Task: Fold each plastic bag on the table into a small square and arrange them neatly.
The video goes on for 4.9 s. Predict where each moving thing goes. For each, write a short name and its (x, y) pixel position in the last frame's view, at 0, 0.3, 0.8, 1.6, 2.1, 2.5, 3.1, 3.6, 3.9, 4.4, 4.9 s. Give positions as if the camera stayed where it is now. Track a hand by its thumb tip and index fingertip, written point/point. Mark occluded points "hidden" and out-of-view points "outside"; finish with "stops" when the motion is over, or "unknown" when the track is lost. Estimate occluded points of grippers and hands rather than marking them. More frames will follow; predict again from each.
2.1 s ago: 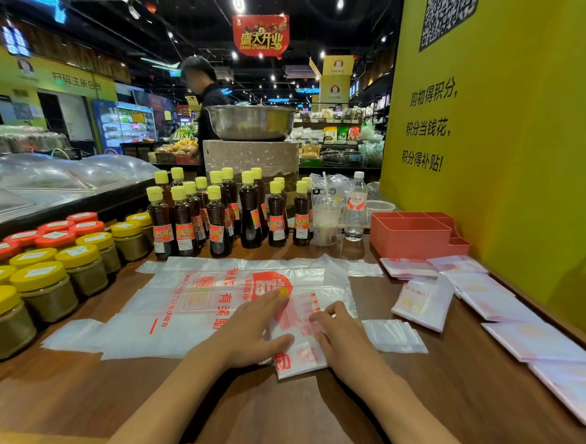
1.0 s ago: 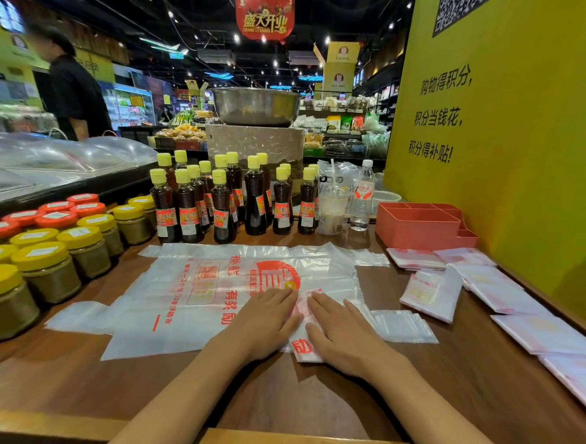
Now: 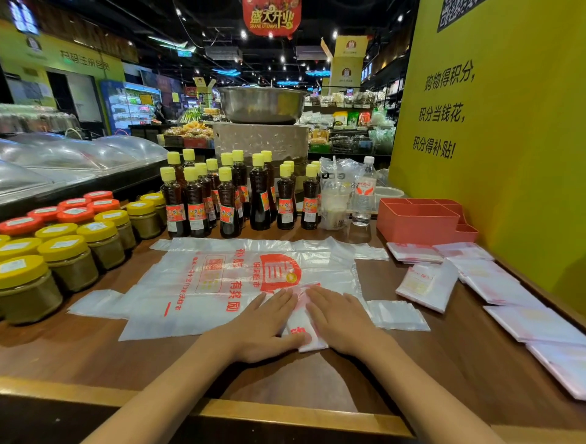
folded white plastic bag with red print: (305, 319) (307, 320) (309, 319) (345, 314) (382, 309) (433, 314) (443, 303) (439, 301) (446, 304) stops
folded white plastic bag with faint print: (428, 285) (428, 285) (428, 285) (422, 282) (424, 271) stops
white plastic bag with red print: (240, 283) (240, 283) (240, 283) (240, 283) (240, 283) (240, 283) (240, 283) (240, 283) (227, 298) (226, 303) (231, 304)
left hand: (307, 333)/(301, 290) (311, 333)/(301, 298) (304, 314)/(301, 286) (324, 330)/(319, 306) (367, 331)/(350, 318) (428, 338)/(409, 316) (373, 323)/(375, 302) (371, 340)/(373, 315) (322, 351)/(322, 301) (224, 369)/(222, 322) (224, 371)/(226, 329)
right hand: (309, 302)/(306, 286) (309, 304)/(307, 283) (310, 303)/(309, 283) (439, 308)/(428, 298) (422, 290)/(413, 272) (436, 320)/(424, 311) (438, 314)/(432, 301) (433, 310)/(429, 297) (362, 317)/(356, 283) (298, 346)/(299, 331) (313, 323)/(322, 341)

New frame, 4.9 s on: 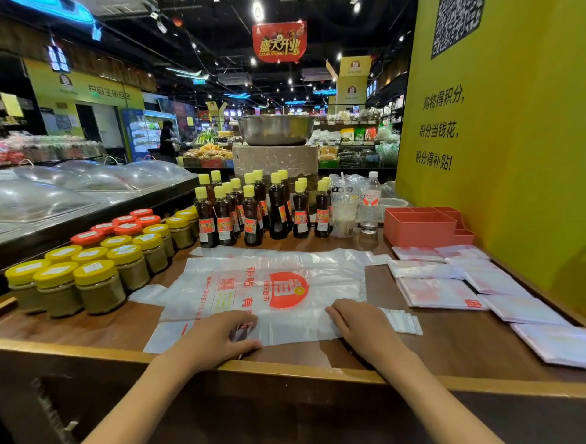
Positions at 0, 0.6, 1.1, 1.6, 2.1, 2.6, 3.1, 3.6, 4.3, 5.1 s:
white plastic bag with red print: (261, 297) (263, 301) (280, 296) (265, 300) (274, 303) (275, 313) (274, 312) (275, 313) (275, 308) (273, 305)
left hand: (262, 341)/(260, 314) (243, 319)/(251, 304) (279, 304)/(287, 278) (228, 329)/(227, 336) (225, 326)/(229, 326) (258, 315)/(265, 289) (264, 329)/(255, 303) (240, 338)/(233, 304) (231, 331)/(238, 321) (215, 289)/(218, 290)
right hand: (329, 306)/(337, 321) (307, 341)/(307, 309) (333, 322)/(330, 312) (340, 321)/(360, 327) (355, 307)/(351, 299) (343, 290)/(334, 277) (307, 335)/(308, 307) (342, 335)/(341, 297) (340, 330)/(339, 320) (357, 296)/(348, 285)

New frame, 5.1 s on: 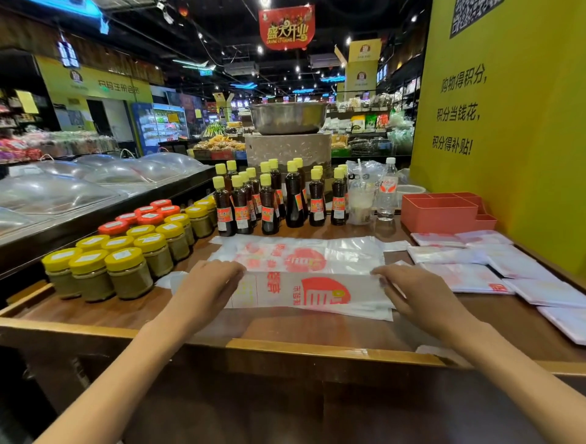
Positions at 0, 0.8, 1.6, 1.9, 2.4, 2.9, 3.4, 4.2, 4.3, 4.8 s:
white plastic bag with red print: (295, 290) (292, 304) (295, 307) (294, 302) (297, 290) (287, 294) (291, 296) (301, 290) (303, 289) (306, 287)
left hand: (242, 274)/(244, 275) (277, 304)/(272, 284) (271, 325)/(262, 292) (267, 319)/(263, 294) (245, 287)/(250, 279) (284, 295)/(279, 275) (246, 295)/(237, 278) (272, 291)/(265, 284) (277, 289)/(268, 277) (268, 273)/(253, 268)
right hand: (382, 280)/(372, 269) (308, 302)/(315, 280) (338, 314)/(341, 287) (335, 297)/(341, 293) (354, 289)/(353, 287) (295, 289)/(294, 276) (337, 288)/(345, 271) (351, 289)/(360, 279) (349, 291)/(359, 281) (349, 286)/(352, 283)

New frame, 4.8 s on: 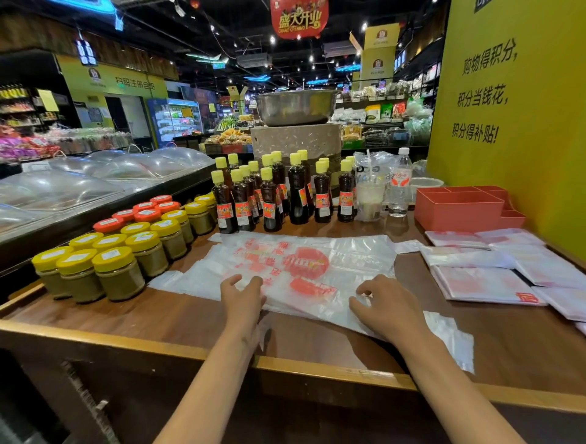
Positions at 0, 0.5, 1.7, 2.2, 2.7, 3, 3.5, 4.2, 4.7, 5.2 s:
white plastic bag with red print: (302, 293) (308, 297) (343, 287) (337, 272) (345, 265) (351, 266) (358, 274) (359, 283) (359, 284) (352, 278)
left hand: (261, 277)/(245, 271) (302, 286)/(285, 283) (328, 298)/(339, 282) (325, 287)/(332, 295) (333, 287)/(323, 281) (341, 289)/(341, 282) (346, 300)/(348, 284) (351, 317)/(351, 280) (353, 315)/(351, 280) (350, 308)/(345, 275)
right hand: (351, 292)/(354, 288) (340, 303)/(336, 311) (363, 292)/(344, 277) (354, 291)/(342, 288) (350, 283)/(354, 277) (345, 281)/(339, 280) (359, 285)/(361, 252) (355, 269)/(363, 279) (358, 276)/(358, 265) (355, 296)/(354, 276)

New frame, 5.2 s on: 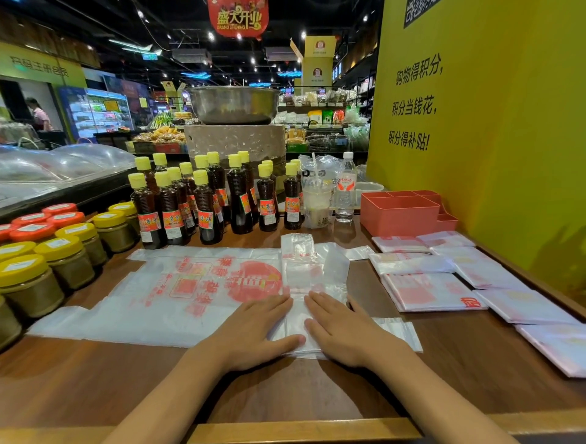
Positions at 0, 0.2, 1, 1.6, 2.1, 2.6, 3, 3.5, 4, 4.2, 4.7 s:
white plastic bag with red print: (303, 298) (301, 299) (307, 287) (296, 296) (299, 300) (307, 309) (302, 291) (302, 294) (301, 313) (299, 316) (290, 316)
left hand: (302, 336)/(295, 294) (304, 343)/(297, 292) (289, 294)/(287, 279) (287, 308)/(283, 298) (294, 319)/(298, 289) (297, 309)/(295, 298) (284, 294)/(285, 300) (290, 309)/(282, 274) (295, 321)/(299, 290) (296, 322)/(299, 292) (273, 303)/(278, 291)
right hand: (307, 318)/(305, 293) (307, 317)/(304, 293) (314, 303)/(306, 292) (305, 310)/(301, 277) (303, 318)/(298, 290) (323, 313)/(303, 288) (326, 306)/(306, 293) (318, 305)/(318, 279) (308, 312)/(304, 290) (308, 313)/(304, 291) (290, 333)/(286, 312)

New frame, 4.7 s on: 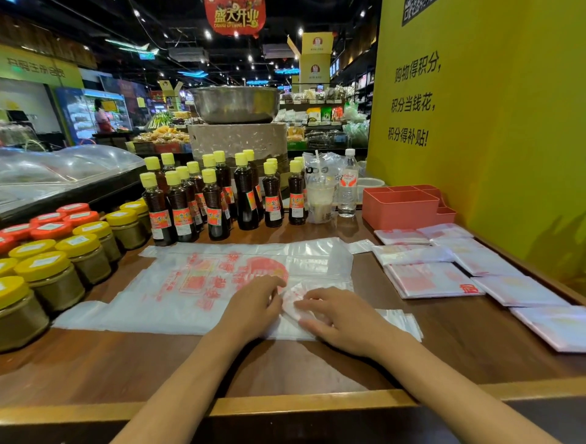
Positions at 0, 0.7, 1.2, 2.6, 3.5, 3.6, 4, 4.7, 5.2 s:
white plastic bag with red print: (301, 303) (384, 316) (477, 320) (471, 313) stops
white plastic bag with red print: (229, 279) (229, 279) (229, 279) (233, 292) (232, 305) (233, 313) (239, 314) (245, 317) (248, 318)
left hand: (284, 292)/(288, 281) (296, 308)/(298, 285) (410, 345)/(404, 314) (270, 337)/(259, 314) (186, 345)/(189, 347) (188, 348)/(191, 352) (215, 314)/(215, 272) (249, 331)/(247, 299) (265, 340)/(259, 301)
right hand: (302, 318)/(296, 300) (388, 332)/(393, 329) (457, 338)/(469, 327) (313, 323)/(314, 312) (332, 329)/(327, 332) (338, 321)/(335, 331) (317, 284)/(303, 267) (297, 287)/(322, 278) (277, 308)/(273, 279)

